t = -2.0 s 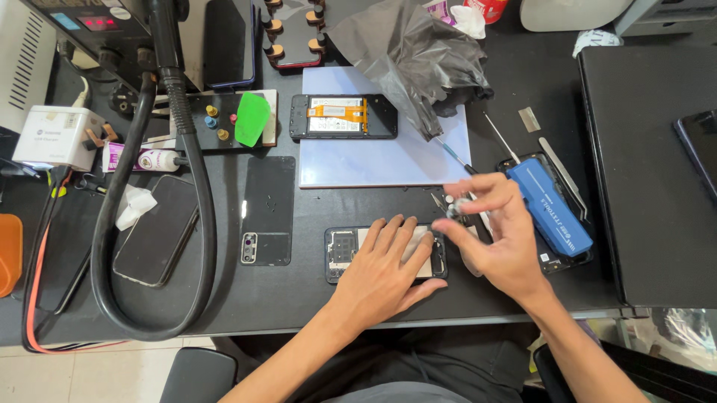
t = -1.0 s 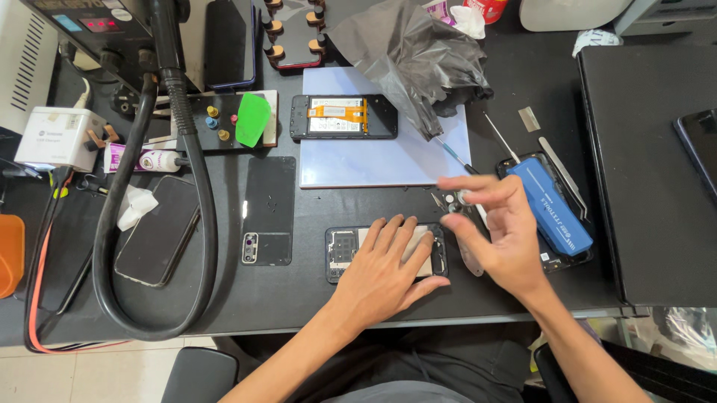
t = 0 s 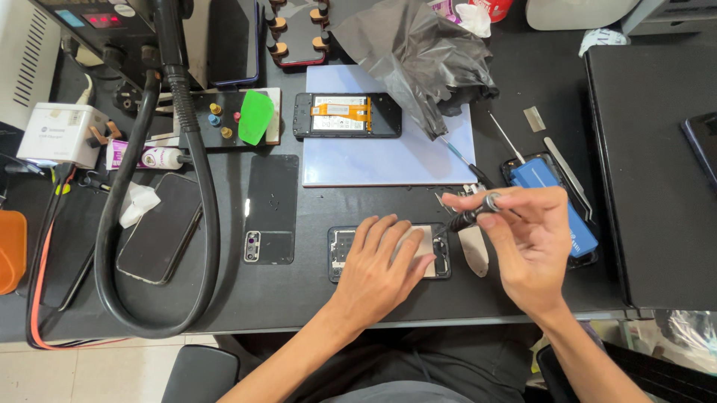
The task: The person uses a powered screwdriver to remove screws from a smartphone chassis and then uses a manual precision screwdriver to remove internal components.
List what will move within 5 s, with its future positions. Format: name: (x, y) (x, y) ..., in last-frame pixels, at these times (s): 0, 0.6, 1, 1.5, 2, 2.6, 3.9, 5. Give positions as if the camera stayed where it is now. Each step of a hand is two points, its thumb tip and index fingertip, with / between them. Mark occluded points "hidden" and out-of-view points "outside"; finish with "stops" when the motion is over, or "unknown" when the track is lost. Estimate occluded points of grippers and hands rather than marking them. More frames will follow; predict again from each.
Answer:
black precision screwdriver with silver cap: (470, 216) (467, 211) (457, 209) (452, 213) (454, 214) (451, 217) stops
left hand: (429, 258)/(417, 231) (320, 230)/(323, 213) (263, 217)/(263, 208) (421, 276)/(395, 234) (421, 279)/(400, 235) stops
right hand: (486, 216)/(504, 200) (487, 206)/(513, 199) (470, 206)/(494, 197) (465, 212)/(481, 200) (463, 215)/(478, 203) (456, 214)/(468, 210) (447, 228)/(468, 214) (440, 226)/(461, 216)

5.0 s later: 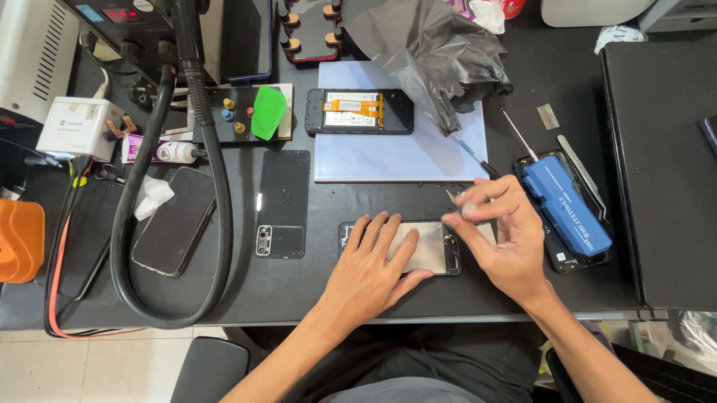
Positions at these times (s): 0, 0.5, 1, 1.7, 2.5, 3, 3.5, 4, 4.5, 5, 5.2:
black precision screwdriver with silver cap: (460, 216) (462, 212) (461, 212) (455, 213) (456, 208) (458, 211) (456, 214) (454, 212) (452, 219) (443, 228) (443, 230)

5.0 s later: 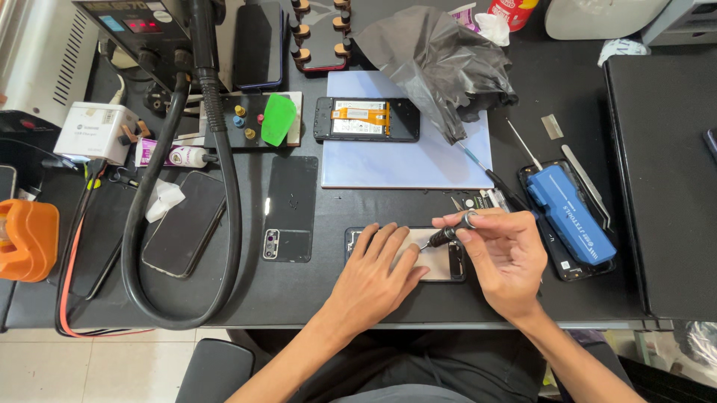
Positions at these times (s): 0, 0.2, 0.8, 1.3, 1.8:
black precision screwdriver with silver cap: (448, 234) (448, 235) (449, 235) (473, 216) (467, 219)
left hand: (424, 269)/(412, 249) (417, 266)/(410, 251) (414, 265)/(408, 252) (362, 250)/(362, 230) (286, 215)/(287, 201)
right hand: (464, 236)/(477, 222) (464, 235)/(479, 220) (466, 234)/(482, 220) (492, 210)/(513, 204) (485, 214)/(505, 207)

